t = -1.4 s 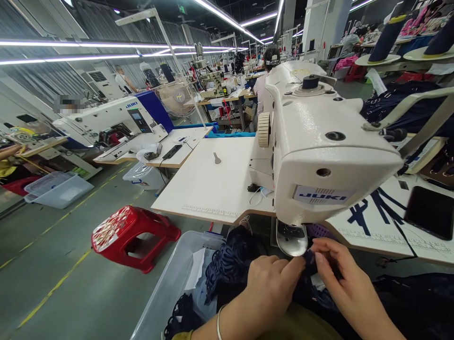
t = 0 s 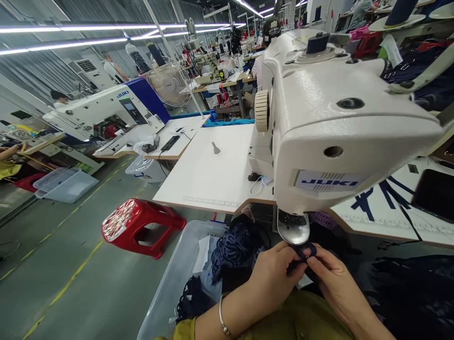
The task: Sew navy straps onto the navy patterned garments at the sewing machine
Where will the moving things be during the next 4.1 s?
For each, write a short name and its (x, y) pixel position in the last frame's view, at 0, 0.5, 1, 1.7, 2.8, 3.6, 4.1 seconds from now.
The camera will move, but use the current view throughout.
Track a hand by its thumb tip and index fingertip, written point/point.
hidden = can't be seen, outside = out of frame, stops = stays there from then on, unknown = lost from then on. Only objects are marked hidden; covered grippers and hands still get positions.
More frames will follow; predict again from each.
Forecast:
navy strap with metal slider: (306, 251) (327, 257) (326, 261) (331, 264) (302, 225) hidden hidden
left hand: (301, 267)/(300, 267) (308, 269)/(303, 265) (303, 262)/(300, 267) (310, 274)/(305, 273) (303, 257)/(306, 242) (304, 244)/(301, 224) (304, 242)/(301, 221)
right hand: (308, 257)/(303, 255) (311, 262)/(310, 263) (312, 263)/(313, 268) (318, 268)/(320, 270) (300, 222)/(302, 218) (302, 205)/(295, 200) (303, 200)/(297, 208)

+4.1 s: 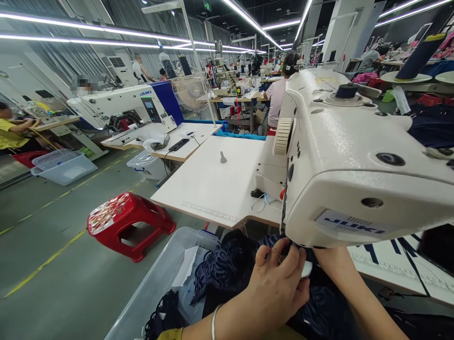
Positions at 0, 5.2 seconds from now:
navy patterned garment: (238, 269) (299, 294)
right hand: (309, 228)/(301, 235) (311, 303)/(300, 288)

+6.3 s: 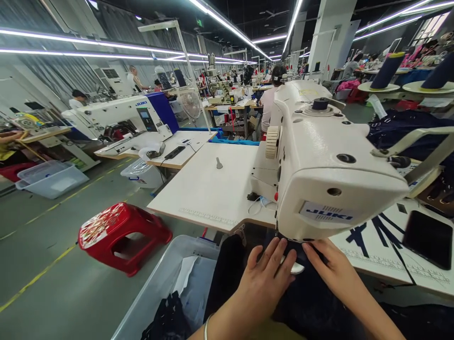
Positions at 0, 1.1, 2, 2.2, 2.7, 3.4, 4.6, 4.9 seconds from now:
right hand: (305, 246)/(299, 245) (304, 246)/(300, 248) (304, 245)/(298, 247) (303, 245)/(297, 247) (302, 245)/(295, 247) (302, 246)/(297, 252) (301, 246)/(298, 257) (303, 245)/(300, 248)

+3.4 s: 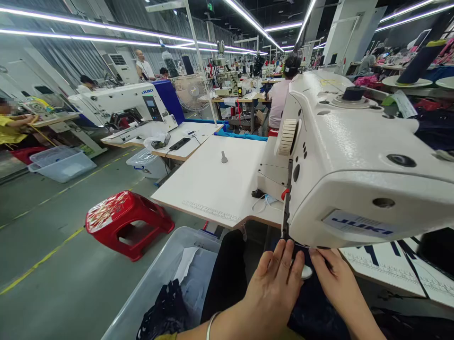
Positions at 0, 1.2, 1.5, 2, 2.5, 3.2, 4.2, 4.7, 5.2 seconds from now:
navy patterned garment: (312, 306) (308, 301) (309, 302) (308, 301) (297, 291) (312, 298) (319, 295) (326, 300) (312, 280)
navy strap with metal slider: hidden hidden hidden hidden hidden hidden (376, 227) (374, 230) (410, 230)
left hand: (300, 276)/(301, 253) (300, 279)/(295, 252) (300, 278)/(298, 253) (300, 277)/(299, 262) (227, 236)/(236, 227) (284, 275)/(299, 262) (282, 268)/(298, 253) (290, 272)/(302, 256) (296, 278)/(293, 273)
right hand: (310, 249)/(303, 255) (309, 250)/(305, 260) (311, 249)/(306, 251) (312, 276)/(305, 268) (310, 260)/(305, 264) (314, 244)/(313, 247) (363, 233)/(362, 239) (370, 239)/(373, 237) (434, 237)/(424, 243)

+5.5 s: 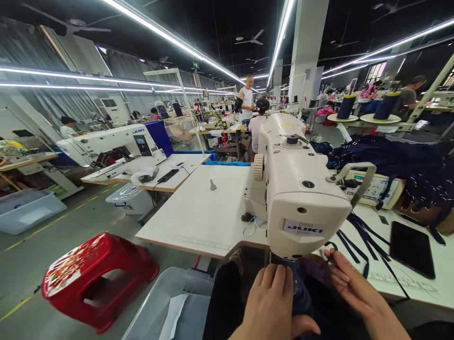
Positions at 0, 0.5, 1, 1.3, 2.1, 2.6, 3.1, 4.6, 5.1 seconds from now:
navy patterned garment: (306, 297) (317, 321) (307, 322) (309, 328) (309, 326) (313, 322) (315, 315) (312, 313) (317, 316)
navy strap with metal slider: (331, 249) (327, 256) (322, 256) (315, 260) (313, 262) (346, 267) (343, 267) stops
left hand: (308, 308)/(289, 270) (294, 295)/(297, 285) (286, 294)/(292, 287) (292, 303)/(297, 290) (285, 300)/(300, 289) (295, 302)/(303, 285) (298, 300)/(298, 274) (303, 297)/(293, 271) (303, 298)/(297, 273)
right hand: (335, 254)/(333, 255) (324, 240)/(326, 253) (301, 257)/(301, 265) (296, 262)/(299, 264) (295, 262)/(311, 282) (302, 257)/(299, 256) (293, 250)/(287, 245) (289, 249)/(286, 248) (294, 248)/(289, 245)

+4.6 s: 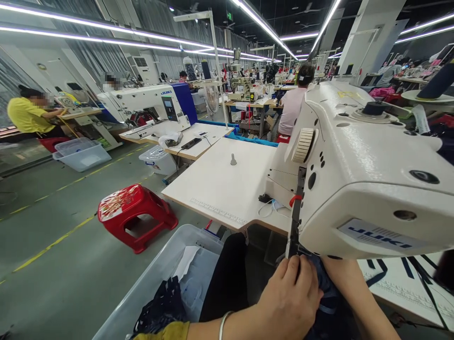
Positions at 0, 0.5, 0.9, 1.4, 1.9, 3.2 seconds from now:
navy patterned garment: (328, 307) (334, 312) (334, 313) (336, 308) (339, 304) (346, 310)
left hand: (322, 291)/(315, 263) (322, 291)/(319, 266) (329, 290)/(321, 261) (324, 285)/(318, 263) (313, 277)/(316, 261) (318, 282)/(321, 262)
right hand: (311, 240)/(307, 238) (318, 240)/(311, 235) (315, 237)/(308, 240) (318, 241)/(310, 239) outside (442, 268)/outside

